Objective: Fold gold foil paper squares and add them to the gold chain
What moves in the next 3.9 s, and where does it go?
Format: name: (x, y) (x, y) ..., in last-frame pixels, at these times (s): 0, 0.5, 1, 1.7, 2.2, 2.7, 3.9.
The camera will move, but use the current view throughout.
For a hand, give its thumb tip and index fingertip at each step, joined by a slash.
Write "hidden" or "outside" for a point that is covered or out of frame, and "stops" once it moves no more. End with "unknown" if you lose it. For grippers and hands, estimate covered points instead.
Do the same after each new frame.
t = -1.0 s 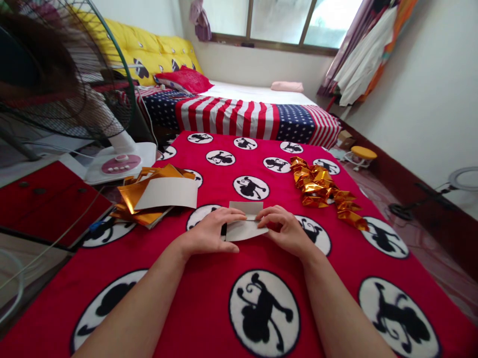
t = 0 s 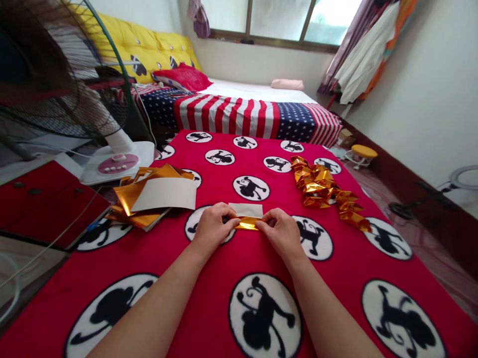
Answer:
left hand: (238, 219)/(239, 220) (237, 219)/(238, 220) (232, 215)/(234, 218) (230, 214)/(232, 218) (230, 216)/(231, 220) (229, 215)/(229, 219) (240, 219)/(235, 218)
right hand: (259, 221)/(263, 224) (262, 218)/(264, 223) (266, 217)/(266, 223) (265, 216)/(266, 222) (265, 216)/(266, 222) (265, 216)/(266, 222) (247, 217)/(259, 218)

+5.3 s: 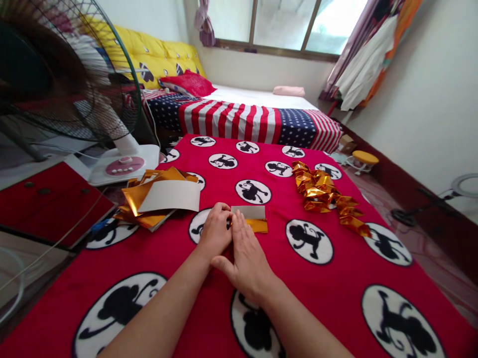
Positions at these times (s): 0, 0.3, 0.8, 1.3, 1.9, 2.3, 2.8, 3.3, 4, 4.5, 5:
left hand: (232, 220)/(236, 221) (240, 224)/(238, 220) (282, 265)/(280, 225) (251, 237)/(245, 213) (241, 233)/(243, 213) (257, 233)/(249, 207) (279, 257)/(272, 220) (243, 232)/(233, 207) (256, 246)/(246, 218) (247, 243)/(247, 218) (242, 233)/(229, 203)
right hand: (210, 257)/(232, 218) (236, 254)/(254, 220) (247, 250)/(249, 224) (245, 248)/(254, 220) (230, 252)/(246, 221) (244, 249)/(256, 221) (251, 251)/(251, 223) (246, 247)/(257, 220) (257, 244)/(258, 219) (231, 251)/(243, 220) (264, 235)/(268, 212)

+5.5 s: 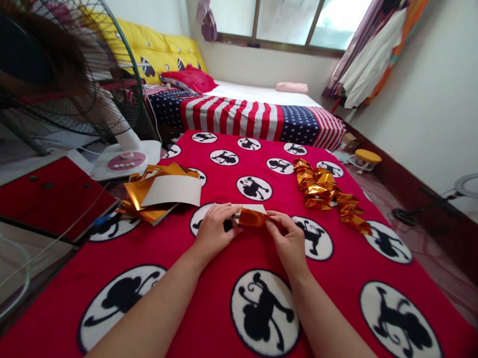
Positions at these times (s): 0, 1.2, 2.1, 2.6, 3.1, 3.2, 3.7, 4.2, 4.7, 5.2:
gold foil paper square with white back: (251, 215) (240, 209) (244, 218) (244, 218) (249, 223) (247, 219) (247, 216) (248, 211) (243, 211) (251, 215)
left hand: (240, 226)/(244, 208) (225, 204)/(224, 189) (236, 211)/(231, 191) (233, 207)/(238, 203) (245, 222)/(242, 212) (244, 218)/(240, 209) (246, 223)/(240, 210) (244, 218)/(241, 210) (236, 213)/(235, 208) (243, 220)/(244, 214)
right hand: (269, 221)/(266, 220) (246, 244)/(242, 214) (253, 244)/(256, 212) (256, 231)/(258, 212) (263, 226)/(266, 213) (260, 227)/(269, 211) (265, 226)/(266, 227) (264, 225)/(265, 226) (263, 227)/(263, 228) (266, 223)/(266, 227)

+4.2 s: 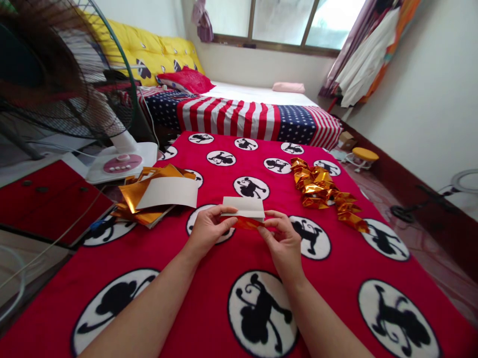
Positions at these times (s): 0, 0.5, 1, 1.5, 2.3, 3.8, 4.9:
gold foil paper square with white back: (244, 212) (240, 212) (248, 215) (248, 219) (241, 219) (250, 223) (248, 222)
left hand: (240, 219)/(237, 211) (232, 214)/(231, 208) (239, 221)/(241, 214) (244, 223)/(242, 223) (229, 209)/(227, 195) (245, 232)/(247, 229) (242, 234)/(249, 232)
right hand: (261, 226)/(262, 227) (260, 228)/(260, 229) (263, 224)/(263, 227) (264, 222)/(265, 226) (253, 226)/(259, 222) (264, 232)/(261, 233) (262, 239)/(252, 237)

